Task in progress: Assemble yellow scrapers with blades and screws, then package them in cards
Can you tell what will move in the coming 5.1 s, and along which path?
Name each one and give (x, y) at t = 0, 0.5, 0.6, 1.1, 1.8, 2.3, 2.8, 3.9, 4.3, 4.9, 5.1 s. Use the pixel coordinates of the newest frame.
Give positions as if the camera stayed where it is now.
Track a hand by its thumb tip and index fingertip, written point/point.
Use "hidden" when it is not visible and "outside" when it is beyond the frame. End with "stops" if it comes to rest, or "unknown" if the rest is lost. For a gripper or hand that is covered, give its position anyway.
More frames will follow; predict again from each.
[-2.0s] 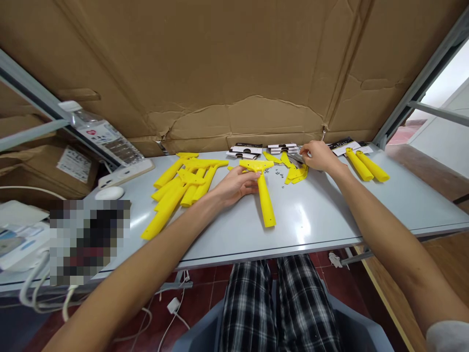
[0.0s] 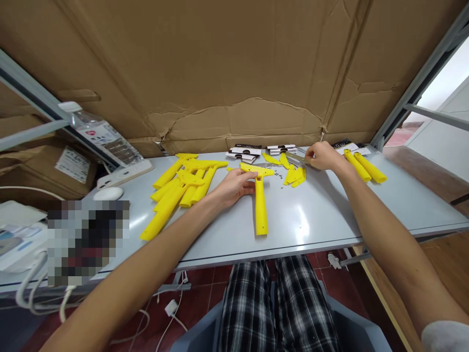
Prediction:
metal scraper blade: (296, 157) (272, 168) (263, 169) (268, 167) (271, 158) (284, 174) (275, 170) (264, 174) (263, 167) stops
left hand: (261, 174)/(260, 174) (266, 177)/(263, 177) (266, 178)/(263, 178) (267, 178)/(265, 178) (267, 179)/(265, 179) (270, 181)/(268, 181) (270, 181)/(269, 181) (260, 171)/(260, 175) (265, 174)/(265, 180) stops
right hand: (306, 160)/(306, 162) (279, 166)/(283, 170) (274, 170)/(275, 173) (272, 166)/(277, 170) (281, 150)/(281, 152) (276, 159)/(284, 154) (275, 176)/(267, 156) (276, 180)/(276, 173) (276, 167)/(278, 164) (275, 169)/(275, 166) (275, 169)/(275, 166)

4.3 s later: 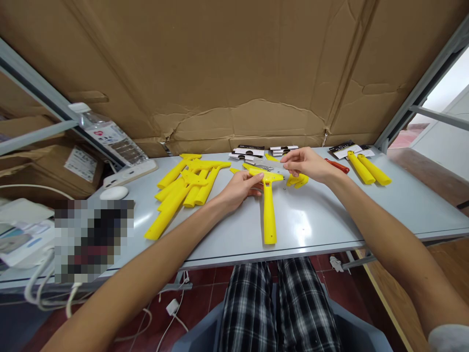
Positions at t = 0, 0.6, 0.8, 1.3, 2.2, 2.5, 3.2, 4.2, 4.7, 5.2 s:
left hand: (269, 174)/(268, 180) (268, 173)/(268, 178) (267, 173)/(267, 177) (268, 173)/(267, 179) (263, 170)/(262, 175) (260, 172)/(260, 173) (260, 172)/(260, 174) (261, 172)/(258, 174) (254, 167)/(254, 170) (259, 169)/(256, 174)
right hand: (279, 168)/(281, 165) (278, 170)/(278, 167) (278, 170)/(278, 167) (279, 169)/(277, 168) (278, 173)/(277, 171) (277, 173)/(277, 171) (274, 172)/(275, 170) (270, 172)/(274, 179) (270, 172)/(276, 177) (273, 169)/(277, 174)

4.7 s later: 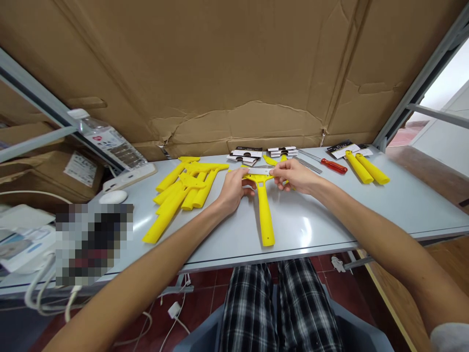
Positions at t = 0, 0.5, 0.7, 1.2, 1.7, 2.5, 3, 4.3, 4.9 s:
right hand: (267, 174)/(274, 178) (270, 170)/(274, 176) (270, 170)/(274, 176) (271, 173)/(274, 176) (268, 171)/(272, 175) (272, 173)/(271, 169) (270, 172)/(269, 169) (274, 171)/(272, 169) (273, 173)/(273, 169)

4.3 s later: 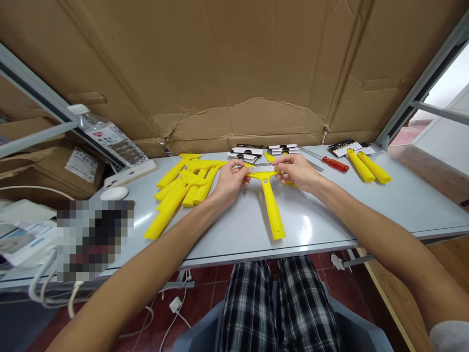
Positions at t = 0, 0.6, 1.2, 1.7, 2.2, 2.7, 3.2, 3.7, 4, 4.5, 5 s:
yellow scraper handle: (271, 201) (271, 201) (269, 201) (271, 201) (259, 204) (247, 208) (249, 205) (256, 203) (260, 200) (272, 188) (273, 191)
metal scraper blade: (262, 169) (261, 169) (261, 169) (261, 169) (261, 170) (253, 171) (254, 171) (257, 170) (257, 168) (269, 158) (266, 161)
left hand: (252, 170)/(243, 166) (252, 169)/(247, 166) (254, 169)/(245, 165) (254, 168)/(245, 165) (262, 170)/(263, 174) (259, 170)/(258, 175) (258, 171)/(258, 174) (254, 169)/(252, 172) (255, 167)/(255, 172) (243, 176)/(248, 170) (241, 175)/(249, 170)
right hand: (275, 169)/(273, 166) (274, 171)/(274, 167) (272, 168)/(274, 165) (272, 171)/(275, 175) (266, 169)/(270, 176) (261, 173)/(262, 182) (264, 173)/(265, 178) (268, 174)/(267, 176) (269, 171)/(267, 173) (280, 161)/(281, 163) (279, 164)/(279, 164)

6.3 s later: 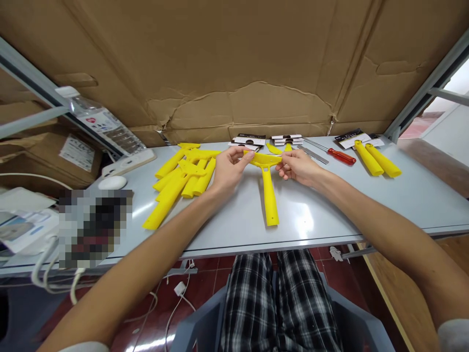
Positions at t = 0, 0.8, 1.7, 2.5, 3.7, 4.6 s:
left hand: (257, 152)/(251, 152) (257, 155)/(252, 152) (256, 157)/(244, 149) (254, 157)/(257, 165) (264, 165)/(261, 168) (252, 157)/(252, 159)
right hand: (278, 159)/(275, 162) (278, 159)/(275, 161) (277, 146)/(277, 159) (274, 157)/(275, 162) (273, 163)/(271, 165) (278, 158)/(278, 160)

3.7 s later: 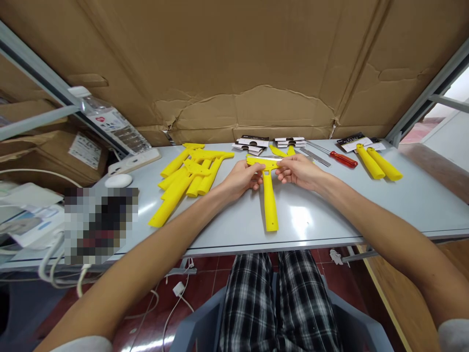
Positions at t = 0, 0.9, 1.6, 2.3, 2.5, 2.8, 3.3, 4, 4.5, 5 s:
yellow scraper handle: (269, 195) (277, 188) (275, 189) (276, 189) (278, 188) (282, 183) (286, 177) (289, 175) stops
yellow blade clamp plate: (262, 163) (269, 160) (269, 161) (270, 161) (270, 160) (275, 156) (281, 151) (284, 150) stops
left hand: (268, 166)/(264, 169) (256, 158)/(256, 160) (257, 161)/(258, 165) (256, 159)/(257, 163) (255, 158)/(256, 162) (254, 166)/(257, 164) (250, 163)/(254, 161) (268, 164)/(270, 162) (260, 165)/(262, 164) (248, 161)/(253, 161)
right hand: (277, 164)/(275, 166) (282, 160)/(282, 162) (282, 161)/(283, 163) (284, 160)/(284, 162) (285, 159)/(286, 160) (290, 155)/(291, 156) (294, 152)/(296, 150) (296, 151)/(298, 151) stops

